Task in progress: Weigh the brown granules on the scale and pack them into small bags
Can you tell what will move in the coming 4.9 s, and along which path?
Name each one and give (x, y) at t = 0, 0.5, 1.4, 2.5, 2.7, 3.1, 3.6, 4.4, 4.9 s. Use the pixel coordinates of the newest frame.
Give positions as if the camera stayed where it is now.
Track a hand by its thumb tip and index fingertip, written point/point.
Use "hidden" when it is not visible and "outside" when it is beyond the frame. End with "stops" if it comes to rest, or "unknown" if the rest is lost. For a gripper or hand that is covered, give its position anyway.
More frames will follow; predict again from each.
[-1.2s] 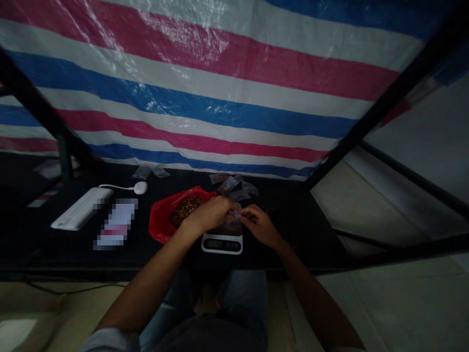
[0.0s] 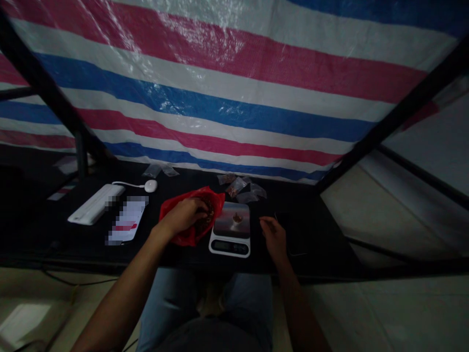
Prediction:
left hand: (205, 213)/(210, 213) (229, 211)/(232, 213) (237, 217)/(245, 219) (237, 215)/(249, 213) (238, 212)/(250, 212) (235, 212)/(244, 211) (222, 219)/(225, 225) (240, 202)/(246, 204) (243, 191)/(238, 183)
right hand: (261, 221)/(259, 220) (262, 221)/(259, 220) (259, 221)/(256, 220) (256, 227)/(250, 226) (257, 224)/(253, 221) (245, 214)/(243, 210) (254, 216)/(251, 213) (258, 225)/(254, 223) (258, 220)/(256, 214)

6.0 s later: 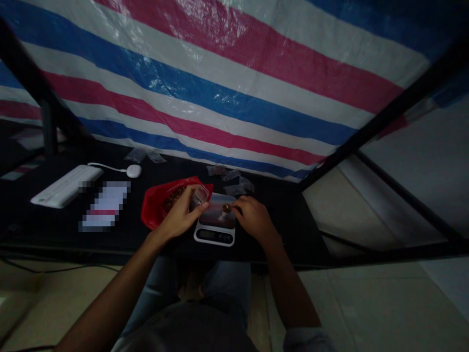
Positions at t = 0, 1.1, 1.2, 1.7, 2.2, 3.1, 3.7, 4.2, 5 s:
small clear plastic cup: (226, 209) (228, 206) (228, 204) (219, 202) (227, 207) (224, 206) (224, 210) stops
small clear zip bag: (199, 198) (213, 208) (213, 208) (208, 206) (188, 198) (205, 189) (216, 176) (217, 182) (217, 190)
left hand: (207, 203)/(204, 191) (218, 216)/(217, 204) (221, 215)/(220, 202) (218, 213)/(217, 198) (201, 200)/(188, 198) (217, 193)/(204, 186) (215, 174)/(213, 174) (213, 177)/(212, 176) (218, 182)/(217, 184)
right hand: (234, 207)/(231, 210) (228, 212)/(224, 203) (228, 211)/(222, 202) (220, 206)/(206, 200) (224, 210)/(218, 196) (216, 191)/(214, 190) (223, 177)/(220, 178) (224, 179)/(223, 180) (219, 183)/(219, 186)

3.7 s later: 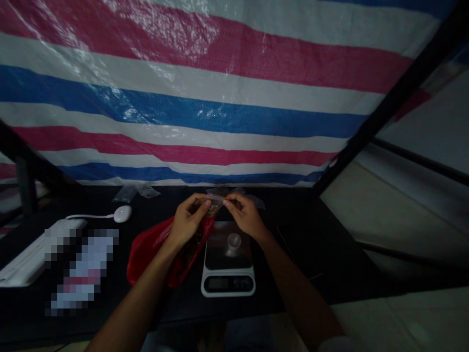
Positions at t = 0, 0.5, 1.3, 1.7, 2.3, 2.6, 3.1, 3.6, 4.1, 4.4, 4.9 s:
small clear zip bag: (215, 203) (217, 212) (218, 223) (216, 217) (225, 205) (231, 205) stops
left hand: (213, 202)/(211, 201) (211, 207)/(211, 205) (218, 212)/(218, 213) (209, 206)/(209, 208) (191, 247)/(198, 228) (190, 242)/(200, 234) (182, 239)/(193, 234) (186, 238)/(195, 239) (201, 233)/(209, 236) (227, 239)/(233, 244) (235, 242)/(240, 246)
right hand: (224, 202)/(222, 203) (225, 205)/(226, 207) (220, 212)/(221, 216) (225, 210)/(225, 213) (231, 206)/(230, 202) (238, 204)/(235, 203) (239, 206)/(235, 205) stops

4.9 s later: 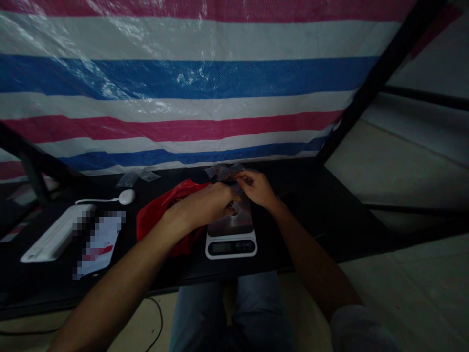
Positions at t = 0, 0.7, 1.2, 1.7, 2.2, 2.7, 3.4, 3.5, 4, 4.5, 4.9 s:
left hand: (232, 208)/(238, 212) (238, 215)/(246, 212) (194, 211)/(198, 215) unknown
right hand: (239, 180)/(233, 180) (239, 180)/(233, 180) (240, 201)/(240, 203) (234, 190)/(232, 193) (235, 182)/(235, 188) (237, 180)/(238, 187) (233, 183)/(236, 190) stops

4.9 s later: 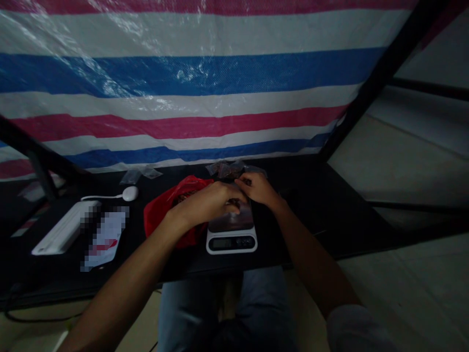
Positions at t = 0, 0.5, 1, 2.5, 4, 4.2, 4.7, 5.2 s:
left hand: (239, 210)/(249, 209) (214, 199)/(219, 203) (190, 215)/(197, 211) (233, 210)/(242, 207) (229, 210)/(234, 205) (230, 209)/(235, 208) (228, 208)/(235, 205) (216, 204)/(222, 198)
right hand: (236, 182)/(237, 188) (237, 183)/(239, 189) (262, 198)/(256, 195) (238, 207)/(236, 203) (239, 220)/(240, 217) (240, 217)/(241, 216) (235, 204)/(237, 207) (236, 191)/(238, 196)

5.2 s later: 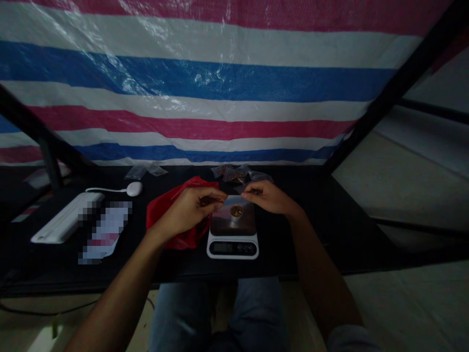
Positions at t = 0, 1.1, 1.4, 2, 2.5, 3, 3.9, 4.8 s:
small clear plastic cup: (236, 213) (236, 213) (236, 213) (236, 213) (237, 213) (237, 213) (235, 191) (230, 212)
small clear zip bag: (261, 177) (260, 164) (241, 172) (239, 196) (237, 201) (208, 194) (215, 197) (203, 195)
left hand: (222, 205)/(227, 200) (214, 186)/(218, 186) (230, 197)/(226, 169) (241, 220)/(247, 180) (243, 227)/(249, 192) (218, 204)/(219, 187) (231, 207)/(228, 191) (206, 185)/(222, 187)
right hand: (241, 194)/(243, 200) (264, 165)/(265, 166) (253, 171)/(255, 163) (241, 187)/(238, 189) (235, 195)/(237, 205) (241, 219)/(235, 204) (231, 200)/(221, 190) (230, 218)/(224, 194)

